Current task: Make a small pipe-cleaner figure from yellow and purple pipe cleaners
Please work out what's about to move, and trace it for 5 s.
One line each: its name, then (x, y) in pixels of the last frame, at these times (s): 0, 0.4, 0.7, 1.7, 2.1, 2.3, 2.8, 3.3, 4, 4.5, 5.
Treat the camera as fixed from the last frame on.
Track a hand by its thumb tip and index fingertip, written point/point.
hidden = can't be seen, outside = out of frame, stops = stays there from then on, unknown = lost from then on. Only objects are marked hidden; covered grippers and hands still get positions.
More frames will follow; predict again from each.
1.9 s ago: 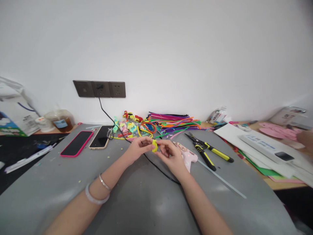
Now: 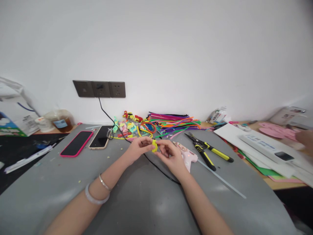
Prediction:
left hand: (157, 147)/(154, 146) (157, 147)/(154, 146) (158, 147)/(154, 146) (158, 147)/(154, 146) (157, 147)/(154, 146) (157, 147)/(154, 146) (158, 147)/(154, 146) (156, 144)/(152, 142) (155, 144)/(153, 139) (155, 143)/(155, 139) (156, 144)/(153, 142)
right hand: (155, 151)/(155, 145) (155, 152)/(155, 145) (155, 151)/(155, 144) (155, 152)/(155, 145) (155, 152)/(155, 145) (155, 152)/(155, 145) (155, 152)/(155, 144) (157, 151)/(160, 136) (159, 147)/(157, 143) stops

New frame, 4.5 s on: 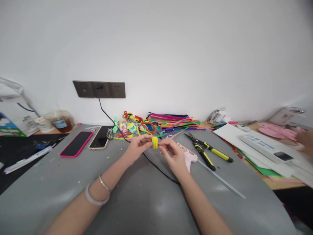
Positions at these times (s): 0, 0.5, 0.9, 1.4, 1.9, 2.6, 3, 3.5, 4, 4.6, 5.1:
left hand: (155, 143)/(155, 139) (156, 144)/(153, 143) (157, 146)/(152, 146) (158, 148)/(152, 147) (156, 147)/(149, 141) (155, 145)/(153, 139) (157, 147)/(154, 141) (155, 146)/(152, 142) (156, 149)/(154, 142) (156, 147)/(156, 146) (157, 147)/(157, 145)

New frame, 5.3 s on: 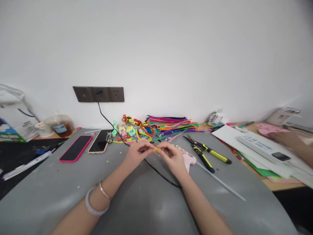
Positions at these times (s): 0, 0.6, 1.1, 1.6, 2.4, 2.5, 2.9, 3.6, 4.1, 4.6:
folded yellow pipe-cleaner piece: (156, 149) (155, 149) (155, 148) (154, 149) (152, 147) stops
bundle of multicolored pipe cleaners: (171, 124) (171, 124) (171, 124) (171, 124) (171, 124) (171, 124) (171, 124) (172, 122) (163, 118) (164, 110)
left hand: (156, 150)/(156, 150) (147, 141)/(154, 148) (147, 140)/(148, 147) (154, 151)/(153, 151) (152, 150)/(147, 150) stops
right hand: (157, 150)/(156, 149) (158, 149)/(155, 148) (159, 148)/(156, 146) (156, 149)/(153, 149) (154, 116)/(152, 116) (151, 118)/(152, 115) (152, 121)/(152, 117) (150, 121)/(150, 118) (153, 103)/(154, 102) (162, 82)/(161, 83)

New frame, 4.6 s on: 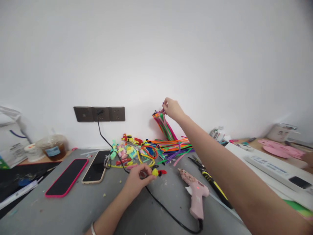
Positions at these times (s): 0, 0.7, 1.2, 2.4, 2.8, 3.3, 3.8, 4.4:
folded yellow pipe-cleaner piece: (155, 172) (152, 168) (145, 162) (139, 156) (127, 151) (114, 147) (63, 145) (141, 163)
purple pipe cleaner: hidden hidden hidden hidden (139, 143) (137, 138) (94, 113) (190, 137)
bundle of multicolored pipe cleaners: (166, 130) (164, 131) (168, 141) (171, 142) (171, 142) (168, 143) (168, 145) (171, 146)
left hand: (155, 176)/(150, 177) (154, 170)/(147, 165) (146, 162)/(139, 149) (139, 156)/(138, 152) (127, 151)/(125, 148) (112, 146)/(110, 144) (62, 139)/(67, 141) (140, 163)/(142, 155)
right hand: (163, 103)/(162, 103) (154, 105)/(155, 107) (139, 136)/(139, 136) (141, 147)/(140, 144) (151, 142)/(149, 141) (160, 134)/(157, 135) (154, 140)/(153, 136) (149, 148)/(146, 154)

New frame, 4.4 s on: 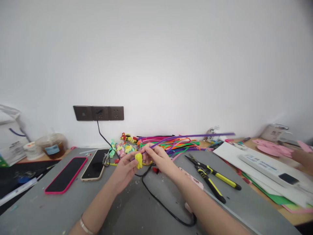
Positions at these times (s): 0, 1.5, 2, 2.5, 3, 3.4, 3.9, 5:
folded yellow pipe-cleaner piece: (139, 160) (152, 169) (157, 189) stops
purple pipe cleaner: (186, 136) (187, 161) (173, 144) (168, 144) (157, 175) (147, 191) (147, 190) (147, 158)
left hand: (138, 160)/(140, 153) (153, 172)/(149, 164) (157, 181)/(157, 176) (155, 174)/(148, 179) (134, 153)/(131, 155) (144, 162)/(141, 160) (144, 161)/(141, 160) (137, 156)/(134, 155)
right hand: (147, 146)/(143, 152) (158, 154)/(158, 153) (154, 158)/(153, 152) (159, 155)/(155, 155) (166, 153)/(163, 166) (148, 169)/(154, 184) (145, 172)/(153, 186) (155, 157)/(158, 169)

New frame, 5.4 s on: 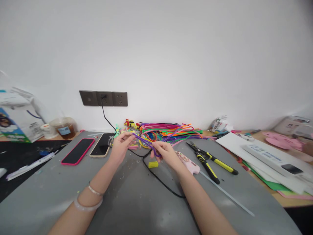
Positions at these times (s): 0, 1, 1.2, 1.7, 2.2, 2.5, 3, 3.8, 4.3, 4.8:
purple pipe cleaner: (146, 142) (155, 138) (157, 138) (156, 139) (155, 140) (156, 142) (154, 139) (157, 140) (152, 149) (151, 144)
left hand: (136, 136)/(133, 136) (139, 138)/(137, 139) (142, 140)/(140, 141) (140, 139)/(138, 140) (140, 140)/(138, 142) (140, 141)/(138, 143) (139, 140)/(136, 142) (147, 145)/(142, 146) (149, 146)/(152, 154) (150, 149)/(149, 156)
right hand: (152, 142)/(152, 152) (157, 141)/(155, 134) (159, 138)/(156, 137) (167, 138)/(164, 137) (166, 143)/(163, 139) (167, 142)/(166, 142) (167, 137)/(168, 139) (163, 136)/(160, 137) (153, 143)/(154, 149) (153, 143)/(154, 146)

